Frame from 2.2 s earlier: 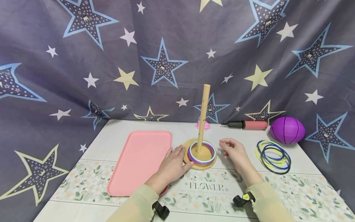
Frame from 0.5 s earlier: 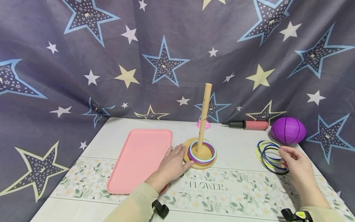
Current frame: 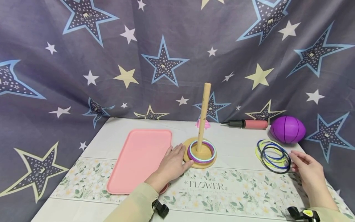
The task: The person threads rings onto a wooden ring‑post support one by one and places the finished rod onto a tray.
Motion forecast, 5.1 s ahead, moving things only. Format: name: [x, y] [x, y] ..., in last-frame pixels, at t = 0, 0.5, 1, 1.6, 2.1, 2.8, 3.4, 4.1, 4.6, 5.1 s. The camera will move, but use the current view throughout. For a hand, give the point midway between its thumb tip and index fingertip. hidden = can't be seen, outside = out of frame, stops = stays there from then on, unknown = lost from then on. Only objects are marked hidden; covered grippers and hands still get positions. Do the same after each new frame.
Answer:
black plastic ring: [276, 159] [276, 159] [276, 159] [275, 159] [276, 160] [275, 156] [272, 139] [253, 115] [230, 99] [215, 95]
right hand: [285, 152] [283, 154] [283, 157] [281, 158] [283, 158] [281, 153] [278, 134] [260, 107] [240, 92] [225, 88]

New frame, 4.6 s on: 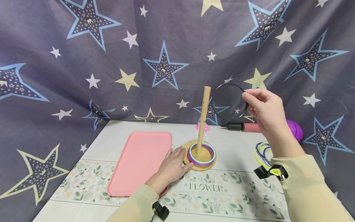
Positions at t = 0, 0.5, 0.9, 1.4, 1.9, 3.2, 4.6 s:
black plastic ring: [230, 102] [215, 97] [210, 102] [208, 113] [206, 128] [203, 150] [202, 153]
right hand: [238, 95] [224, 91] [218, 96] [215, 107] [213, 122] [209, 143] [208, 145]

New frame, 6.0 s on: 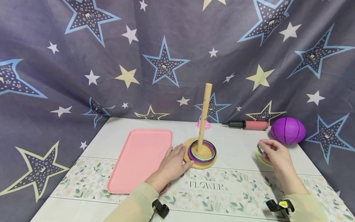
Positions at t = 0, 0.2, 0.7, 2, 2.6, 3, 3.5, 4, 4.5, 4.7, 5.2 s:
blue plastic ring: [279, 157] [279, 157] [279, 157] [277, 158] [276, 160] [276, 160] [275, 159] [277, 156] [277, 147] [275, 141] [269, 126]
right hand: [254, 141] [261, 142] [276, 147] [284, 154] [284, 155] [283, 155] [280, 154] [281, 152] [282, 143] [282, 137] [276, 121]

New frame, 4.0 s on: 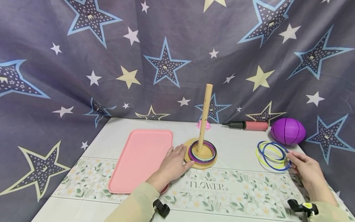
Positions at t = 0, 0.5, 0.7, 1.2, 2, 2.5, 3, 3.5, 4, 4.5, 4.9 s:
blue plastic ring: [277, 157] [277, 147] [275, 142] [269, 126] [255, 109] [240, 103] [226, 95] [215, 96] [211, 107] [209, 122] [207, 130]
right hand: [281, 152] [282, 143] [282, 137] [276, 122] [262, 105] [248, 98] [234, 91] [223, 92] [219, 103] [215, 117] [214, 126]

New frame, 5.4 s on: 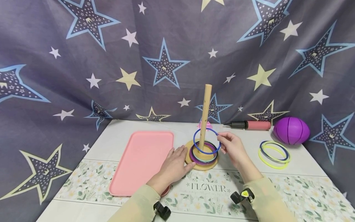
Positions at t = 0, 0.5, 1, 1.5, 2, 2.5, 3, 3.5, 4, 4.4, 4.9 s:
blue plastic ring: [207, 141] [206, 147] [205, 151] stops
right hand: [213, 135] [211, 140] [210, 143] [209, 144] [218, 139] [237, 139] [257, 140] [274, 144] [286, 149] [284, 150] [285, 152]

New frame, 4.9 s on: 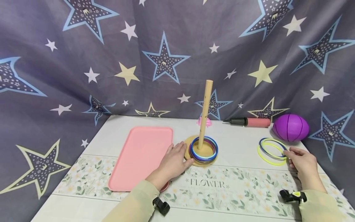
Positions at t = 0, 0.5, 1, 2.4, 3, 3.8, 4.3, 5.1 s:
yellow-green plastic ring: [273, 149] [272, 151] [273, 150] [271, 133] [262, 123] [241, 105] [227, 94] [216, 95]
right hand: [283, 149] [282, 151] [280, 148] [278, 130] [269, 119] [250, 100] [236, 91] [224, 93]

